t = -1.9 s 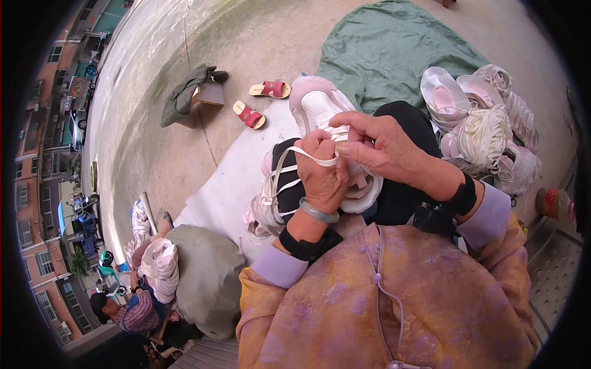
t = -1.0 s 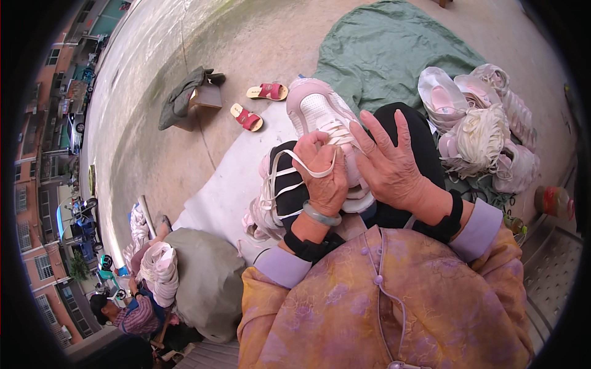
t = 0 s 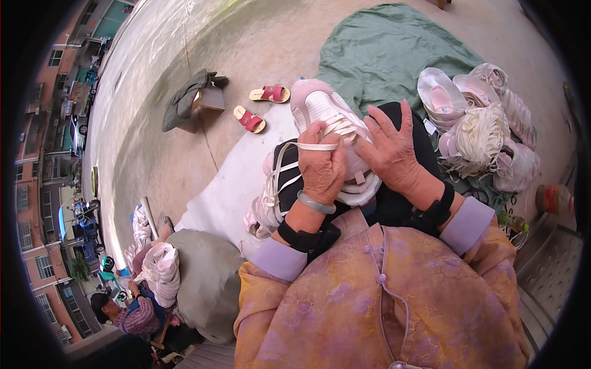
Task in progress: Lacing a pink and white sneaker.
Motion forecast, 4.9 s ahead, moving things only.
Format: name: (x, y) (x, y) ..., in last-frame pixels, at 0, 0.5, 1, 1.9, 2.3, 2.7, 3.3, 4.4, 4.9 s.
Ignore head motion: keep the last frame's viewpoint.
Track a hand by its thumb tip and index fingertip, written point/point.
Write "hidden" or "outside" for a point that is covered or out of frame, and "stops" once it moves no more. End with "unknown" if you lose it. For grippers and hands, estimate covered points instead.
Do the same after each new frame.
white shoelace: (323, 146) (325, 146) (343, 145) (328, 151) (334, 149) (332, 140) (336, 149) (338, 149) (336, 144)
left hand: (340, 142)/(337, 137) (334, 143)/(333, 140) (309, 149)/(310, 139) (200, 194)/(217, 192) (287, 193)/(277, 199) (318, 175)/(319, 149) (311, 174)/(311, 170) (238, 221)/(245, 228) (307, 142)/(314, 147)
right hand: (367, 147)/(365, 142) (357, 148)/(354, 142) (430, 106)/(427, 106) (394, 145)/(385, 137) (411, 142)/(404, 123) (355, 164)/(353, 144) (383, 151)/(383, 143) (472, 122)/(471, 135) (363, 129)/(357, 129)

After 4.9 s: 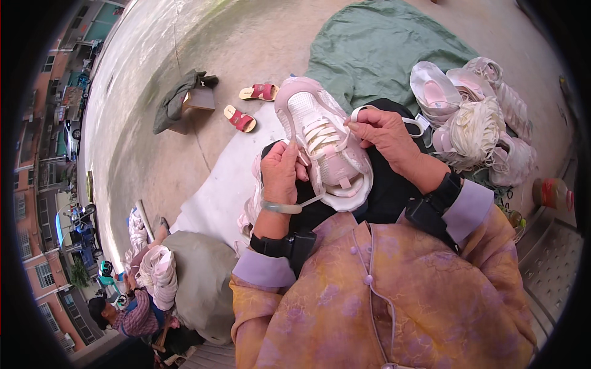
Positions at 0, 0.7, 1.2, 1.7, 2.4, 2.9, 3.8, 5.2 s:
white shoelace: (325, 144) (327, 144) (326, 146) (327, 147) (327, 143) (322, 136) (333, 147) (341, 136)
left hand: (295, 143)/(302, 148) (303, 170)/(300, 168) (300, 161)/(299, 159) (309, 155)/(306, 154) (329, 182)/(311, 155) (316, 170)/(309, 147) (295, 151)/(293, 147) (332, 153)/(330, 142)
right hand: (352, 129)/(346, 129) (354, 139)/(354, 135) (351, 143)/(352, 138) (351, 172)/(354, 168) (334, 161)/(324, 156) (326, 153)/(329, 150) (430, 149)/(430, 137) (355, 165)/(344, 144)

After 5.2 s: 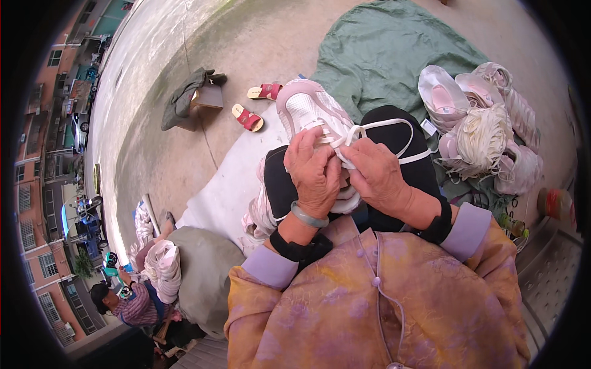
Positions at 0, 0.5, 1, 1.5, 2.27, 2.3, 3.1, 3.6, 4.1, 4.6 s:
white shoelace: (344, 143) (356, 150) (328, 159) (333, 153) (331, 155) (331, 155) (335, 159) stops
left hand: (335, 159)/(333, 149) (338, 165)/(338, 159) (254, 240)/(253, 239) (290, 173)/(281, 154) (289, 166)/(288, 160) (288, 167)/(288, 161) (310, 179)/(302, 168) (265, 216)/(260, 205) (239, 224)/(237, 224) (339, 194)/(347, 195)
right hand: (356, 173)/(346, 152) (369, 172)/(368, 144) (364, 172)/(358, 148) (361, 134)/(357, 120) (375, 155)/(367, 145) (375, 162)/(369, 153) (439, 175)/(440, 167) (486, 156)/(485, 151) (495, 145)/(498, 146) (382, 182)/(385, 194)

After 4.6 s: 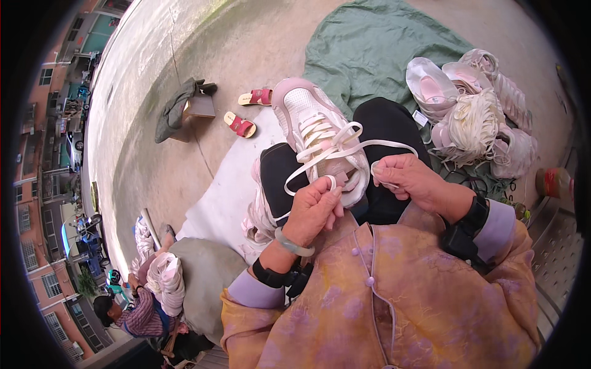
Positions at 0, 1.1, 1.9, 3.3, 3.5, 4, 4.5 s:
left hand: (335, 187)/(344, 189) (341, 162)/(343, 152) (344, 158)/(349, 154) (240, 212)/(239, 219) (267, 205)/(271, 213) (307, 165)/(311, 165) (309, 162)/(311, 158)
right hand: (377, 171)/(381, 184) (359, 145)/(358, 139) (349, 148)/(355, 151) (390, 123)/(393, 110) (373, 164)/(370, 161) (337, 175)/(329, 175) (333, 171)/(324, 172)

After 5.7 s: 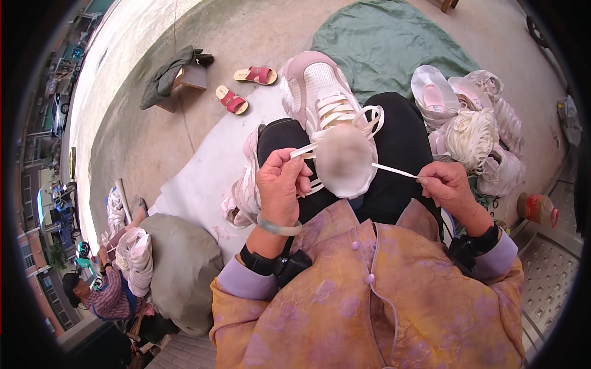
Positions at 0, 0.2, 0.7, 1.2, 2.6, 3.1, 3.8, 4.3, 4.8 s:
pink and white sneaker upper: (334, 122) (334, 122) (334, 122) (334, 124) (334, 125) (302, 78) (302, 78) (302, 78) hidden
white shoelace: (344, 124) (342, 123) (353, 132) (353, 132) (353, 132) (353, 132) hidden hidden hidden
pink and white sneaker upper: hidden hidden (257, 176) (248, 176) (283, 167) (318, 144) (337, 163) (329, 160) (315, 145)
white sneaker upper with pink tongue: hidden hidden hidden hidden (232, 225) (249, 191) (243, 163) (246, 170) (250, 154)
left hand: (297, 156)/(300, 154) (296, 160)/(298, 156) (250, 193)/(244, 188) (254, 184)/(251, 174) (290, 198)/(285, 202) (357, 172)/(339, 176) (284, 174)/(277, 159) (292, 199)/(288, 203) (276, 141)/(272, 162)
right hand: (419, 180)/(417, 184) (413, 176)/(416, 178) (383, 163)/(395, 150) (381, 158)/(389, 143) (366, 161)/(379, 158) (366, 187)/(366, 166) (369, 191)/(356, 182) (362, 158)/(352, 145) (335, 107)/(337, 106)

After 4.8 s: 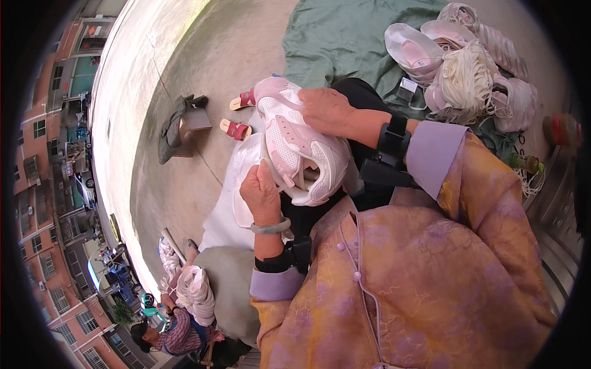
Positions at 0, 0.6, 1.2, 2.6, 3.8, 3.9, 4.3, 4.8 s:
pink and white sneaker upper: (303, 149) (304, 145) (314, 150) (327, 140) (294, 144) (295, 151) stops
white shoelace: hidden hidden hidden (468, 87) (363, 159) (371, 144) (375, 150) (370, 139)
left hand: (263, 161)/(269, 179) (286, 160)/(282, 162) (312, 169)/(286, 155) (328, 192)/(302, 162) (355, 176)/(355, 160) (342, 180)/(341, 173) (292, 196)/(290, 193) (259, 194)/(256, 192)
right hand: (305, 109)/(308, 107) (313, 98)/(315, 94) (318, 122)/(321, 119) (460, 92)/(463, 94) (374, 159)/(376, 156) (397, 135)/(400, 135) (463, 80)/(465, 83) (493, 60)/(496, 63)

